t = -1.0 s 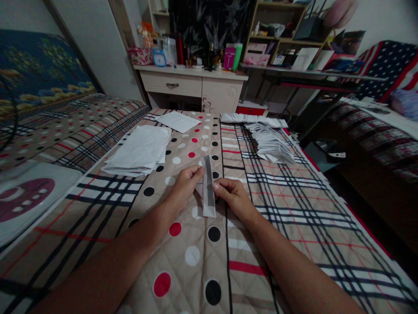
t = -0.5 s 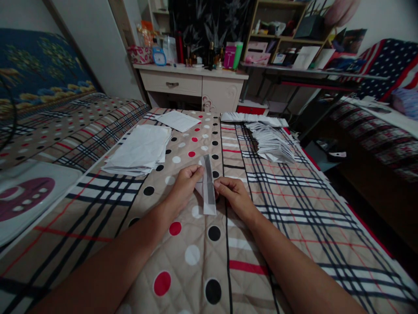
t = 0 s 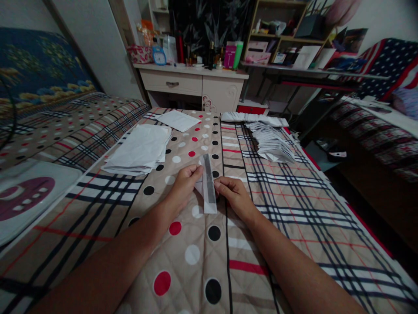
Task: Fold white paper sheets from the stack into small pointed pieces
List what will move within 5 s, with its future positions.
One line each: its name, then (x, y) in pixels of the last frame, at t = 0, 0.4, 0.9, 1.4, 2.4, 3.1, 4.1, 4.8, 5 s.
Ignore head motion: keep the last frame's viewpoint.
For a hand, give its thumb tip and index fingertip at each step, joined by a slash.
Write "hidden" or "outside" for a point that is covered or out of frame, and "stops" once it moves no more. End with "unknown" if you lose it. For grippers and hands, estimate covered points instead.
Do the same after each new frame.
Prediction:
folded white paper: (208, 184) (211, 184) (222, 185) (219, 180) (216, 186) (215, 185) (217, 189) (219, 185) (221, 179)
left hand: (208, 166)/(205, 173) (209, 168)/(209, 176) (212, 181)/(224, 181) (207, 184)/(216, 184) (218, 187)/(213, 184) (216, 183)/(213, 180) (211, 177)/(214, 178) (220, 185)/(220, 182) (227, 192)/(222, 178)
right hand: (213, 183)/(215, 195) (216, 185)/(214, 188) (223, 181)/(229, 187) (227, 178)/(231, 185) (219, 176)/(222, 181) (221, 176)/(222, 183) (219, 177)/(229, 188) (224, 175)/(229, 189) (229, 174)/(224, 184)

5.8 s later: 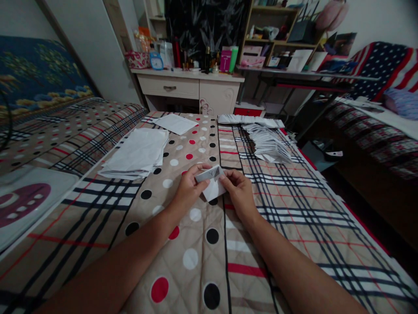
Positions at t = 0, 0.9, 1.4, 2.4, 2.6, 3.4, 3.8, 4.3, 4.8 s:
folded white paper: (212, 182) (214, 182) (211, 180) (214, 189) (215, 187) (213, 193) stops
left hand: (213, 181)/(211, 169) (214, 190)/(216, 167) (210, 177)/(207, 162) (216, 183)/(219, 179) (217, 181)/(220, 180) (214, 179)/(211, 177) (213, 176)/(210, 175) (212, 175)/(211, 175) (214, 179)/(213, 179)
right hand: (219, 176)/(220, 178) (221, 176)/(225, 180) (216, 180)/(222, 184) (215, 182)/(223, 190) (215, 183)/(220, 186) (220, 176)/(218, 188) (219, 177)/(217, 185) (218, 179)/(218, 185) (217, 180)/(217, 185)

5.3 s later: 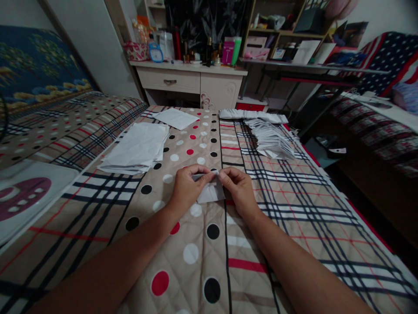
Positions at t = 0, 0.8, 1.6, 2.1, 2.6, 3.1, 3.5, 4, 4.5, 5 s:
folded white paper: (212, 188) (208, 186) (197, 184) (205, 200) (214, 203) (207, 189) (206, 191) (211, 182) (211, 185) (210, 188)
left hand: (214, 173)/(211, 175) (214, 172)/(206, 161) (193, 156)/(182, 173) (211, 178)/(206, 180) (220, 186)/(208, 190) (209, 172)/(203, 178) (206, 171)/(205, 178) (211, 175)/(207, 164) (210, 187)/(209, 177) (202, 187)/(206, 189)
right hand: (218, 174)/(219, 180) (218, 172)/(221, 179) (207, 192)/(217, 201) (217, 188)/(224, 194) (214, 178)/(218, 189) (214, 182)/(212, 181) (215, 180)/(224, 194) (220, 177)/(221, 169) (219, 181)/(221, 178) (224, 191)/(215, 191)

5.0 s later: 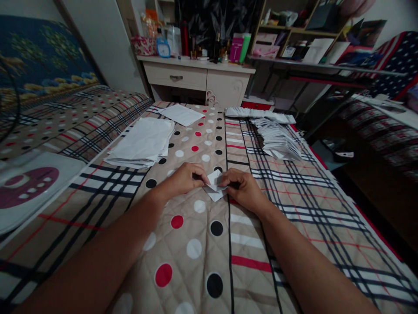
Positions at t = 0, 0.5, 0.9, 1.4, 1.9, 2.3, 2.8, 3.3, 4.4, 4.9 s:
folded white paper: (215, 185) (215, 186) (214, 186) (212, 185) (218, 176) (219, 178) (220, 175) (225, 172) (219, 176) (217, 182)
left hand: (206, 184)/(210, 186) (204, 184)/(209, 188) (202, 186)/(209, 190) (211, 192)/(207, 177) (217, 179)/(209, 177) (213, 177)/(208, 177) (205, 167)/(209, 170) (217, 186)/(226, 177) (208, 166)/(200, 172) (214, 179)/(213, 172)
right hand: (228, 189)/(220, 189) (231, 192)/(219, 196) (230, 193)/(219, 199) (229, 196)/(219, 199) (222, 179)/(226, 176) (225, 179)/(228, 186) (229, 172)/(229, 162) (232, 170)/(237, 161) (226, 174)/(227, 169) (223, 180)/(223, 173)

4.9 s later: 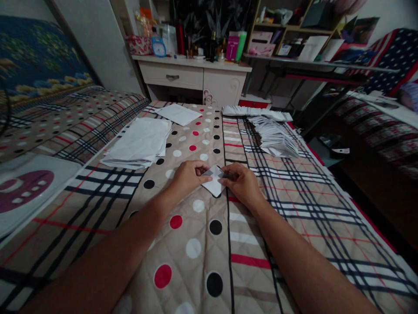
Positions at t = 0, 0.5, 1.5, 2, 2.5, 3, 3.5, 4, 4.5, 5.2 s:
folded white paper: (215, 181) (215, 186) (216, 187) (216, 187) (217, 179) (216, 176) (214, 185) (212, 185) (215, 177) (214, 161)
left hand: (212, 179)/(211, 171) (209, 181)/(212, 185) (205, 186)/(214, 190) (212, 191)/(213, 191) (212, 180)/(207, 177) (214, 173)/(208, 174) (217, 175)/(216, 177) (219, 172)/(204, 183) (207, 159)/(200, 176) (216, 165)/(213, 156)
right hand: (221, 179)/(221, 172) (228, 184)/(220, 187) (231, 187)/(223, 192) (231, 187)/(222, 192) (229, 179)/(224, 174) (224, 176)/(221, 177) (221, 178)/(218, 181) (220, 177)/(218, 183) (225, 171)/(227, 180) (231, 169)/(225, 163)

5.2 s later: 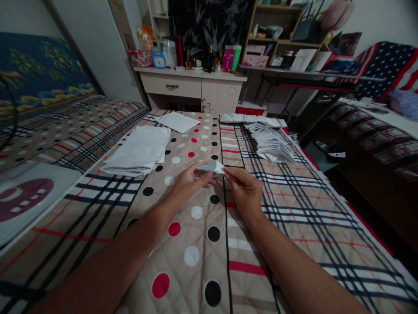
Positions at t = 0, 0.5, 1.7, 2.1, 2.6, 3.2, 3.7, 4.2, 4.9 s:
folded white paper: (212, 167) (209, 172) (213, 177) (219, 170) (209, 176) (212, 180) (216, 183) (220, 182) (211, 180)
left hand: (213, 171)/(210, 162) (213, 178)/(208, 160) (214, 175)/(215, 183) (209, 171)/(209, 180) (215, 175)/(212, 166) (215, 177)/(215, 170) (209, 181)/(218, 168) (211, 193)/(218, 188) (217, 185)/(212, 167)
right hand: (227, 175)/(222, 169) (224, 176)/(220, 175) (219, 179)/(217, 179) (228, 175)/(228, 175) (215, 187)/(217, 184) (216, 182)/(217, 182) (221, 180)/(221, 181) (221, 178)/(225, 182) (216, 179)/(220, 183)

